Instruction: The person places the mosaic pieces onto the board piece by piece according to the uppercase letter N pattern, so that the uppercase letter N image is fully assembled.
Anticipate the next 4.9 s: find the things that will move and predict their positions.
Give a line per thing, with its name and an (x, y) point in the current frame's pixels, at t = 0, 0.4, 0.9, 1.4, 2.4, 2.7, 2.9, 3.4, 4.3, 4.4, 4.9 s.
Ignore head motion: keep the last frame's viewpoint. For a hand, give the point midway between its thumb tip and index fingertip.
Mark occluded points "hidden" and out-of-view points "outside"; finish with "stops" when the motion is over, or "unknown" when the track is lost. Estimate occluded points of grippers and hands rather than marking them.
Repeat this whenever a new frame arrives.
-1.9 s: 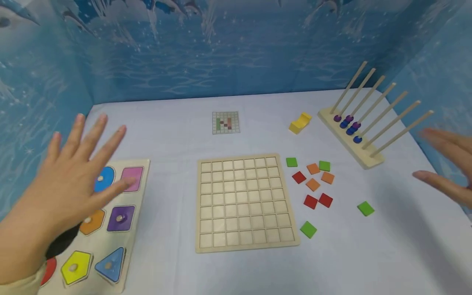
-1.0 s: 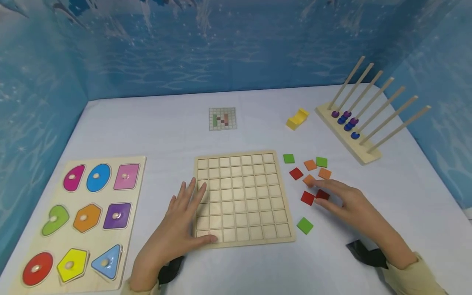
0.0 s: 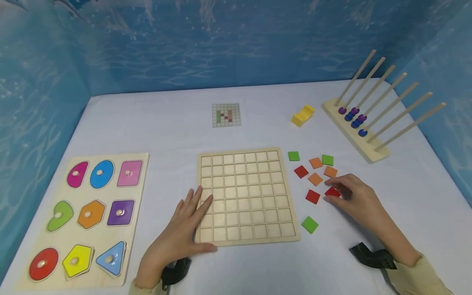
red square tile: (333, 193) (336, 191) (336, 191) (327, 190) (264, 206) (259, 214) stops
right hand: (332, 192) (342, 193) (340, 193) (337, 188) (275, 204) (269, 210) (267, 213) (273, 204) (323, 192) (322, 195) (317, 200)

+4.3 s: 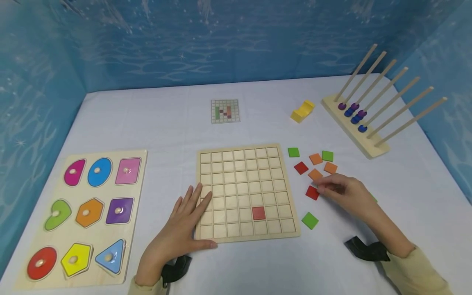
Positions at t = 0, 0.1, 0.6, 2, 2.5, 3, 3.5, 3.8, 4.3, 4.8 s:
red square tile: (313, 193) (312, 192) (312, 193) (244, 194) (244, 201) stops
right hand: (323, 189) (322, 191) (317, 197) (253, 192) (252, 198) (267, 181) (322, 167) (329, 171) (326, 175) (321, 179)

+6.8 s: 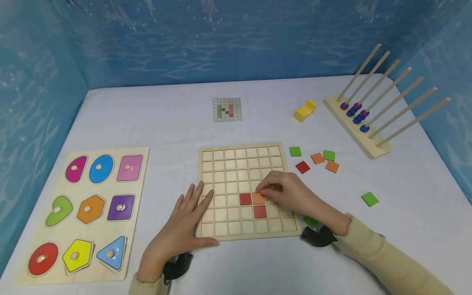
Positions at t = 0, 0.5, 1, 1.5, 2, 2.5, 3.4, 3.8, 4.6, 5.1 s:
orange square tile: (333, 166) (332, 166) (331, 165) (329, 167) (320, 169) (271, 176) (256, 186) stops
right hand: (268, 192) (315, 164) (339, 165) (339, 169) (329, 165) (282, 172) (264, 183) (271, 176) (316, 162) (311, 167)

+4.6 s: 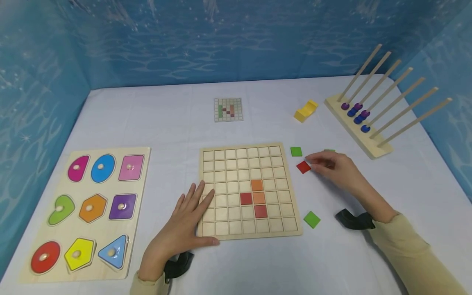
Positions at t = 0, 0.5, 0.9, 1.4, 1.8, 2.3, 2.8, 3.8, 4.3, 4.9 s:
red square tile: (304, 167) (303, 166) (306, 170) (269, 171) (240, 178) (233, 184) stops
right hand: (317, 162) (312, 167) (314, 168) (279, 167) (251, 175) (242, 181) (242, 185) (309, 160) (332, 157) (326, 158)

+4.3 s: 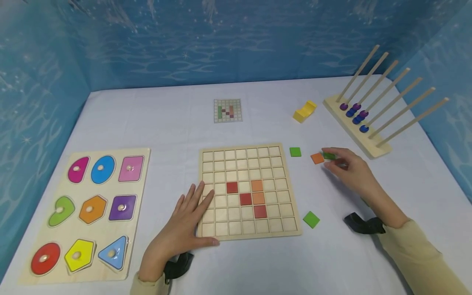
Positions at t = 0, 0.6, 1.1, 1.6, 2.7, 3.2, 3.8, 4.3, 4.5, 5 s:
orange square tile: (318, 158) (317, 159) (316, 158) (317, 160) (280, 165) (260, 169) (253, 174) stops
right hand: (331, 157) (325, 158) (323, 158) (323, 160) (292, 159) (269, 165) (262, 170) (263, 169) (271, 168) (313, 200)

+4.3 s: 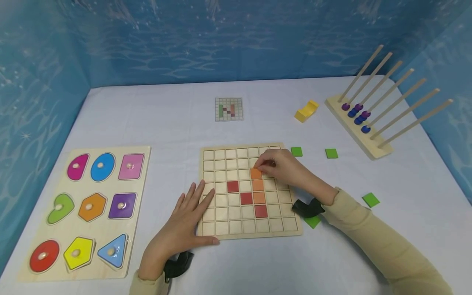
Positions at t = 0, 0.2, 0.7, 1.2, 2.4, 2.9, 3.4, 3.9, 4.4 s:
green square tile: (313, 221) (313, 221) (313, 221) (311, 219) (276, 172) (225, 168) (220, 173) stops
right hand: (265, 169) (272, 168) (314, 200) (315, 218) (287, 171) (235, 164) (229, 169) (231, 171) (292, 152)

